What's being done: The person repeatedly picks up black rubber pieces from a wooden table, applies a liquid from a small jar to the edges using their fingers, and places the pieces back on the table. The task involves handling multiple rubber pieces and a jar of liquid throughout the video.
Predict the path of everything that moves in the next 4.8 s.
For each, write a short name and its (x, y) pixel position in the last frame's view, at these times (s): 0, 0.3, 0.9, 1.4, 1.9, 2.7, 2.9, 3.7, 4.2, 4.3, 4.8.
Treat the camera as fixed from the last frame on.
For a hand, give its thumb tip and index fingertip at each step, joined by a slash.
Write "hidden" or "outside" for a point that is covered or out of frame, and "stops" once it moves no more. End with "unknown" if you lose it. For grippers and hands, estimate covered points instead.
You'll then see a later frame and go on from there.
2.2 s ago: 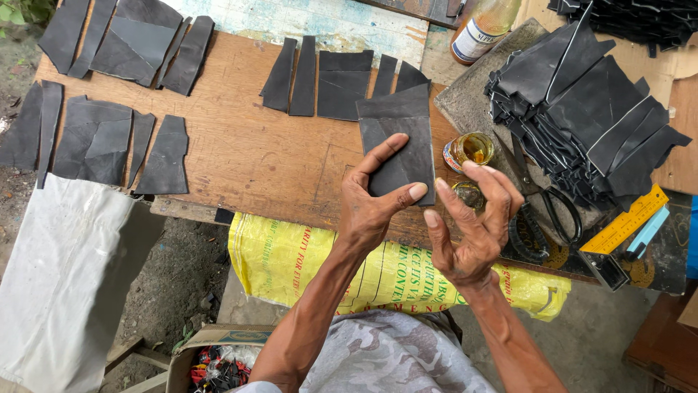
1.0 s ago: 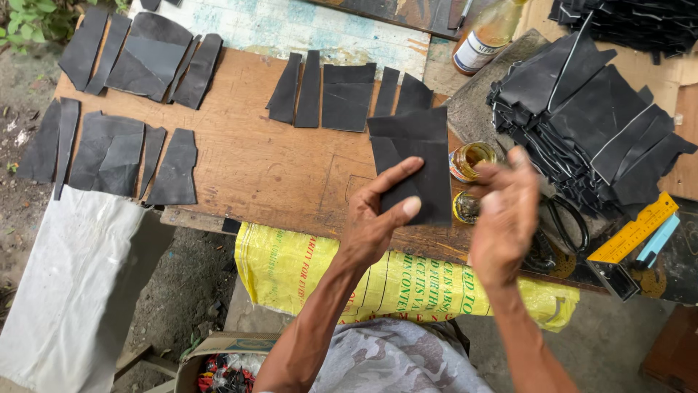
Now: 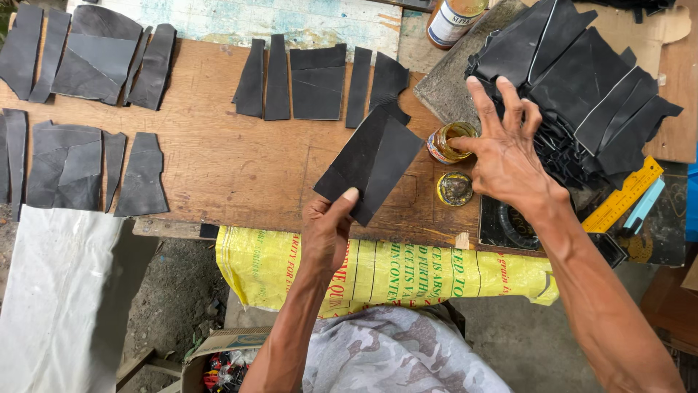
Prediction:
wide black rubber panel: (371, 164) (367, 160) (394, 159) (396, 163) (415, 165) (415, 164) (411, 158) (417, 161) (405, 151) stops
left hand: (355, 196)/(355, 192) (360, 200)/(357, 197) (380, 201)/(380, 188) (383, 203)/(382, 185) (397, 211)/(398, 190) (397, 210)/(397, 186) (396, 206)/(397, 185) (401, 206)/(402, 185) (394, 196)/(393, 179) stops
right hand: (482, 171)/(458, 149) (479, 166)/(455, 135) (494, 160)/(469, 153) (491, 154)/(469, 149) (451, 166)/(473, 127) (450, 178)/(467, 132) (444, 191)/(453, 148) (453, 187)/(463, 142) (475, 170)/(476, 158) (477, 175)/(475, 163) (470, 170)/(468, 158)

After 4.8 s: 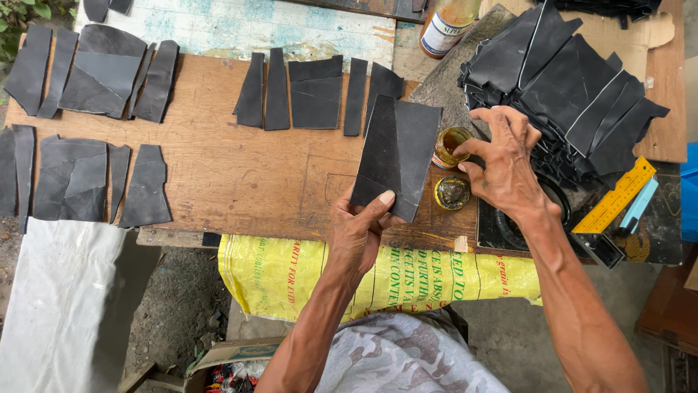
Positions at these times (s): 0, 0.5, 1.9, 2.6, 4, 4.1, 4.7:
wide black rubber panel: (397, 156) (398, 150) (375, 139) (406, 158) (366, 189) (361, 205) outside
left hand: (387, 197)/(385, 182) (395, 195)/(389, 169) (394, 190)/(377, 164) (403, 207)/(401, 182) (316, 194)/(316, 191) (306, 205)/(307, 203) outside/(146, 3)
right hand: (463, 170)/(460, 158) (430, 191)/(437, 161) (413, 222)/(419, 197) (445, 198)/(443, 155) (413, 213)/(428, 150) (406, 218)/(415, 152) (364, 206)/(375, 164)

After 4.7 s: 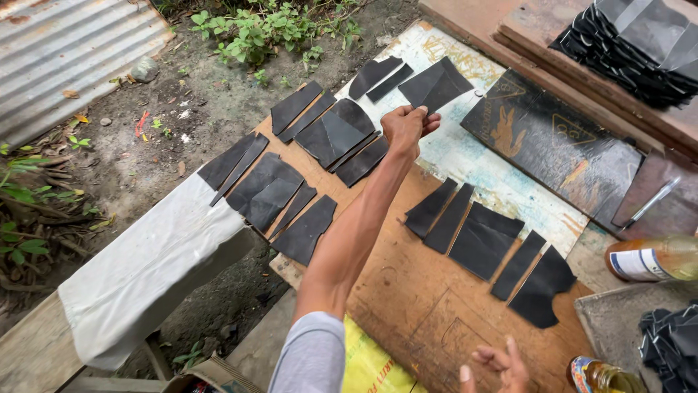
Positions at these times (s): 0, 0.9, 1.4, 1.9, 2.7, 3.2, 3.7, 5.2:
wide black rubber panel: (436, 85) (416, 89) (442, 101) stops
narrow tapered black rubber strip: outside outside outside outside outside (632, 366) (550, 351) (554, 379)
left hand: (423, 107)/(423, 111) (407, 110)/(408, 113) (520, 159)/(520, 156) outside outside outside/(660, 355) (550, 381)/(565, 332) outside/(579, 353)
right hand: (475, 356)/(511, 328) (465, 351)/(493, 325) outside/(549, 391) outside outside outside outside/(617, 371) outside/(648, 392)

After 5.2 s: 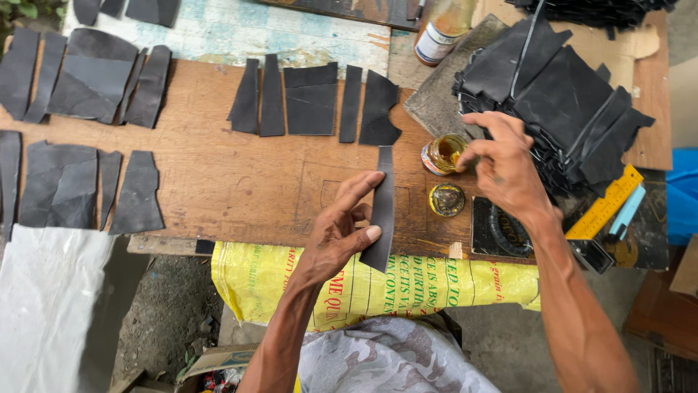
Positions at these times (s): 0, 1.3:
narrow tapered black rubber strip: (381, 210) (403, 212)
left hand: (384, 234)/(383, 176) (403, 239)/(403, 168)
right hand: (482, 166)/(457, 163) (429, 204)/(421, 183)

